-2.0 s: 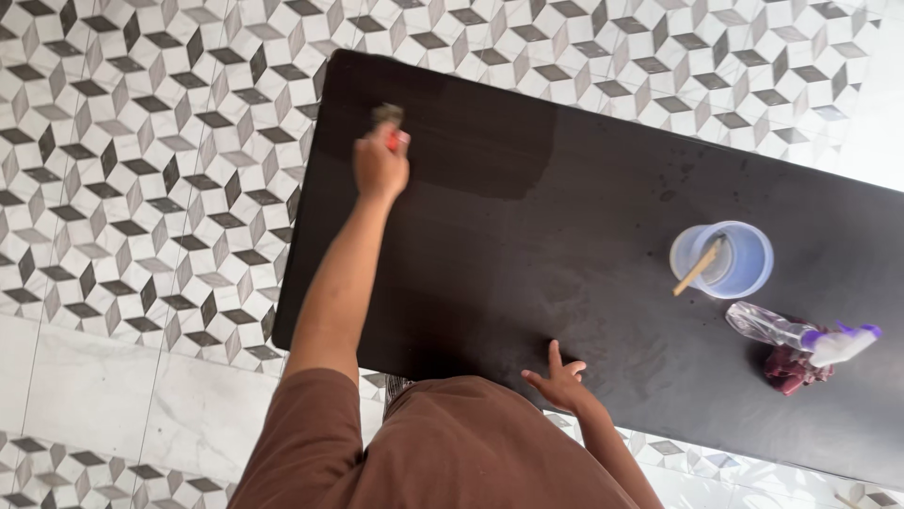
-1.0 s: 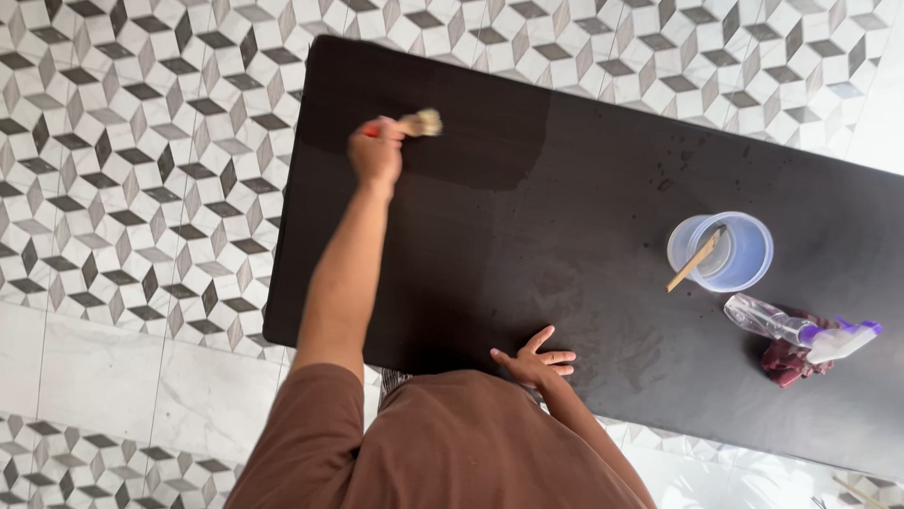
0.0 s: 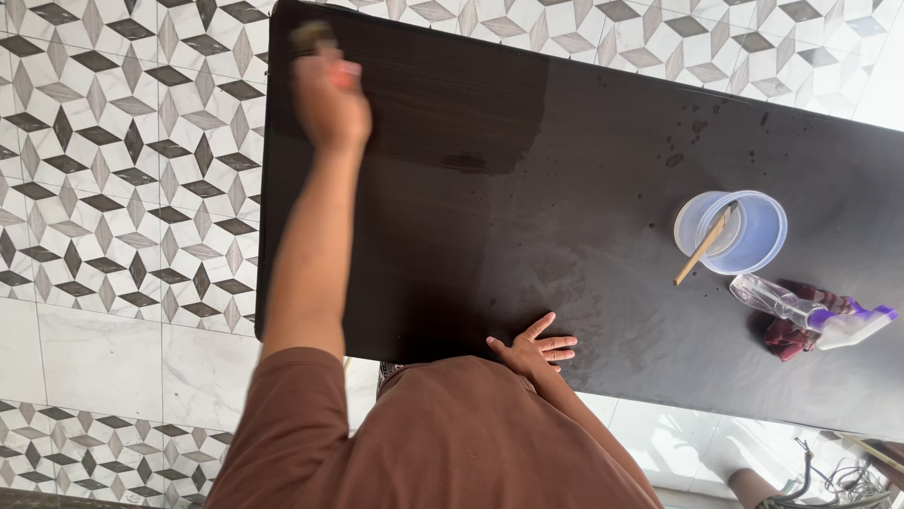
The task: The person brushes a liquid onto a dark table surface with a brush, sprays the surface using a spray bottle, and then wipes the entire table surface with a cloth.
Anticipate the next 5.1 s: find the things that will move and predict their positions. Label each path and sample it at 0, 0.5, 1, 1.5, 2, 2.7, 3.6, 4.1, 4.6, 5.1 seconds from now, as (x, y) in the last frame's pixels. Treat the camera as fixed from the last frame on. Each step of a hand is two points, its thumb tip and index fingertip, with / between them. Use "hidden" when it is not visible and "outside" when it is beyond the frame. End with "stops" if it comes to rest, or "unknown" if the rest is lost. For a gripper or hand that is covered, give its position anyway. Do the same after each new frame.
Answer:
red-handled paintbrush: (326, 57) (292, 29) (422, 59) (333, 116) (264, 116) (455, 156) (500, 167) (527, 99) (517, 178) (358, 143)
left hand: (348, 69)/(338, 57) (284, 19)/(299, 29) (401, 45)/(413, 60) (352, 133)/(341, 119) (253, 109)/(267, 114) (456, 160)/(453, 161) (516, 169)/(509, 171) (537, 97)/(532, 92) (513, 201)/(519, 182) (343, 143)/(349, 145)

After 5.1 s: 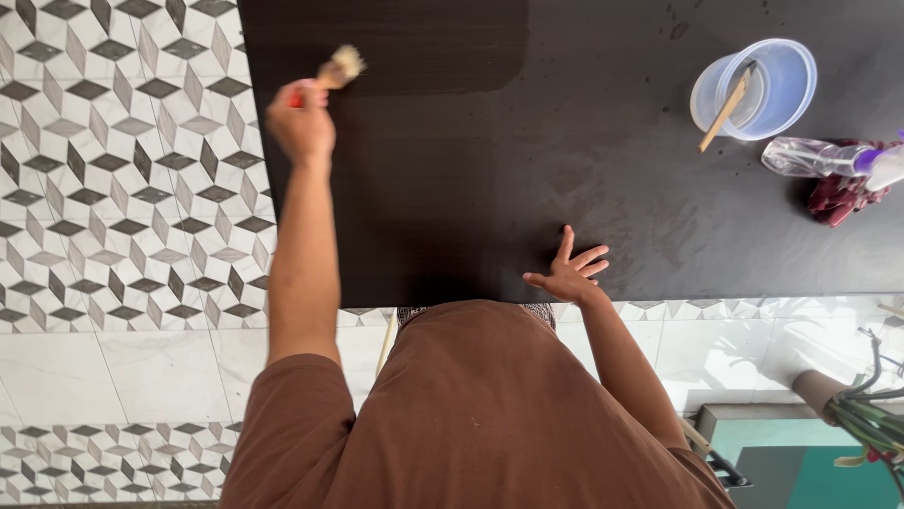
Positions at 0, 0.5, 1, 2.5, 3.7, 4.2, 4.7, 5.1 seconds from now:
red-handled paintbrush: (323, 81) (293, 91) (461, 124) (784, 265) (733, 93) (771, 84) stops
left hand: (307, 82)/(315, 85) (283, 91)/(282, 86) (424, 124)/(416, 109) (594, 265)/(600, 230) (537, 258)/(528, 239) (547, 256)/(539, 239) (547, 263)/(542, 248) (550, 273)/(544, 257)
right hand: (524, 277)/(571, 229) (561, 265)/(579, 236) outside (649, 217)/(660, 206) (697, 65)/(687, 42) (751, 139)/(746, 95) (687, 187)/(741, 127) (682, 168)/(753, 113)

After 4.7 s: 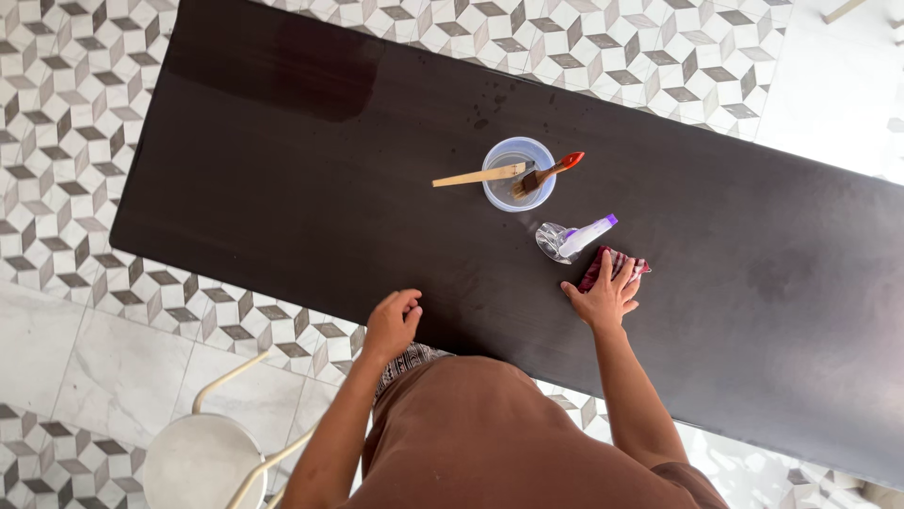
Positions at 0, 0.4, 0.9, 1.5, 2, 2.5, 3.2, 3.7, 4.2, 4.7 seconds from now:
clear spray bottle with purple nozzle: (569, 239) (569, 239) (550, 273) (466, 327) (328, 266) (328, 203) (233, 157) (306, 200) (356, 239) (512, 286)
maroon and white checked cloth: (613, 270) (613, 270) (613, 270) (613, 270) (631, 281) (588, 313) (561, 343) (568, 353) (556, 348) (624, 372)
left hand: (418, 308)/(418, 294) (419, 318)/(420, 304) (454, 331)/(447, 292) (475, 321)/(469, 285) (338, 248)/(322, 216) (352, 192)/(359, 163) (245, 139)/(235, 119) (337, 201)/(335, 168) (379, 234)/(385, 207) (536, 287)/(527, 253)
right hand: (560, 286)/(607, 249) (551, 264)/(605, 234) (525, 283)/(550, 261) (516, 323)/(521, 291) (599, 293)/(623, 275) (557, 324)/(584, 308) (526, 352)/(558, 339) (532, 360)/(562, 346) (526, 361)/(548, 343) (592, 383)/(615, 364)

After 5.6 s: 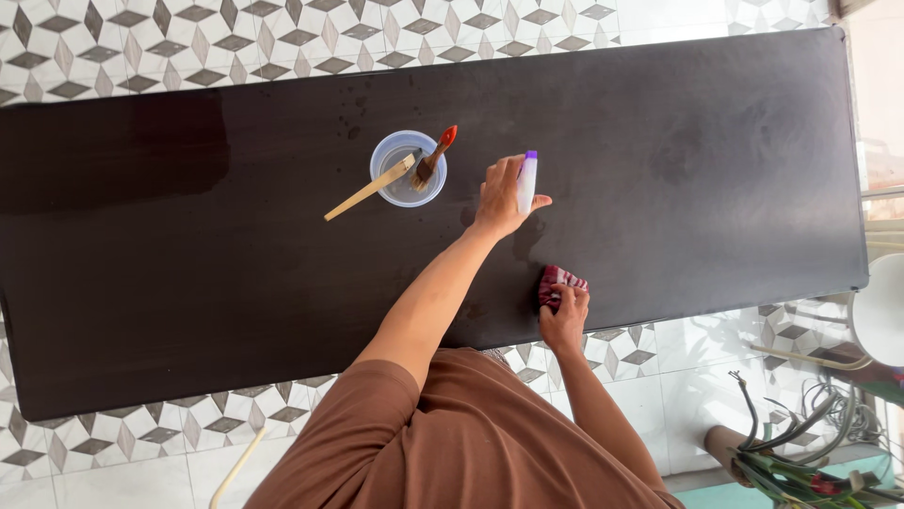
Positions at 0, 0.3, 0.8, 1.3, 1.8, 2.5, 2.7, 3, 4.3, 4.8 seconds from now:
clear spray bottle with purple nozzle: (520, 189) (490, 184) stops
maroon and white checked cloth: (562, 287) (497, 292) (275, 252) (145, 223) (75, 217) (65, 243) (38, 206) (94, 257) (134, 161) (135, 111)
left hand: (550, 205)/(529, 159) (482, 232)/(478, 193) (274, 261)/(293, 258) (135, 229)/(154, 215) (78, 231)/(39, 200) (38, 212)/(40, 213) outside (63, 245)/(46, 236) (133, 165)/(101, 137) (129, 110)/(105, 81)
right hand: (548, 307)/(555, 284) (502, 307)/(503, 286) (284, 298)/(270, 258) (161, 240)/(155, 228) (89, 244)/(93, 208) (102, 222)/(96, 210) (87, 207)/(77, 203) (126, 220)/(125, 217) (133, 161)/(130, 129) (131, 109)/(137, 79)

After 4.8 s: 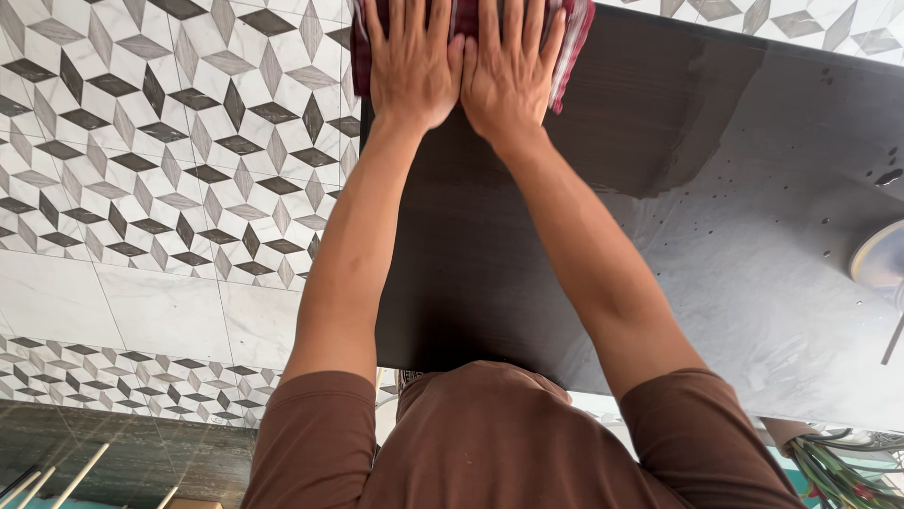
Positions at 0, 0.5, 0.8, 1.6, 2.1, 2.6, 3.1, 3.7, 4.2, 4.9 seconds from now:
maroon and white checked cloth: (470, 42) (476, 36) (502, 133) (512, 166) (516, 162) (519, 149) (532, 132) (537, 158) (558, 154) (583, 93)
left hand: (459, 37)/outside (471, 40)/outside (496, 131)/(484, 73) (506, 161)/(490, 101) (512, 154)/(499, 92) (514, 147)/(502, 82) (527, 125)/(517, 57) (535, 150)/(520, 89) (555, 146)/(543, 84) (581, 81)/(574, 8)
right hand: (469, 42)/outside (478, 36)/outside (497, 142)/(528, 85) (513, 172)/(541, 113) (515, 167)/(552, 107) (517, 159)/(549, 100) (528, 135)/(565, 72) (538, 163)/(575, 106) (562, 156)/(598, 98) (588, 93)/(631, 25)

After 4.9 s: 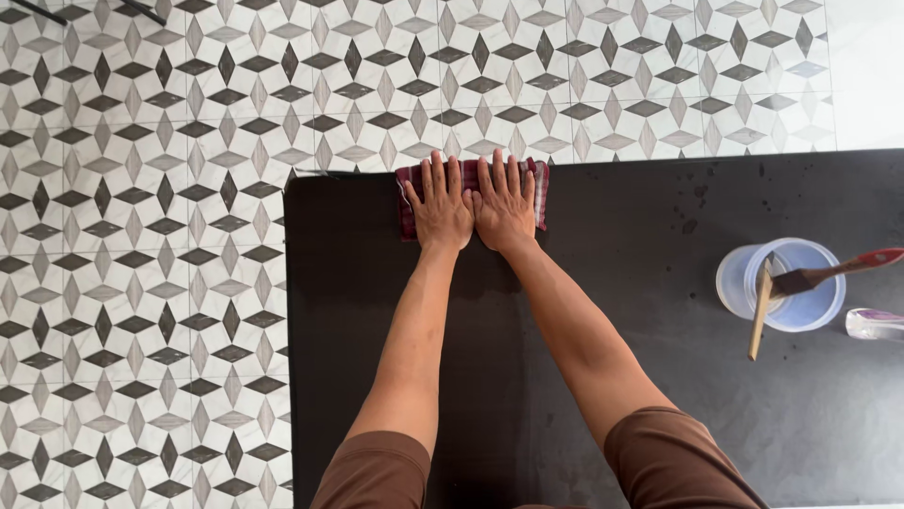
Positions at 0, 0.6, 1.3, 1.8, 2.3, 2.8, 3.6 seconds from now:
maroon and white checked cloth: (472, 198) (476, 226) (489, 170) (484, 184) (434, 241) (372, 182) (368, 207)
left hand: (469, 192)/(451, 158) (472, 222)/(457, 187) (486, 167)/(475, 133) (483, 182)/(472, 148) (431, 238)/(418, 205) (371, 180)/(356, 150) (368, 208)/(356, 179)
right hand: (472, 195)/(483, 159) (475, 224)/(487, 189) (490, 168)/(505, 135) (485, 183)/(501, 151) (430, 238)/(446, 205) (373, 178)/(381, 147) (369, 209)/(378, 181)

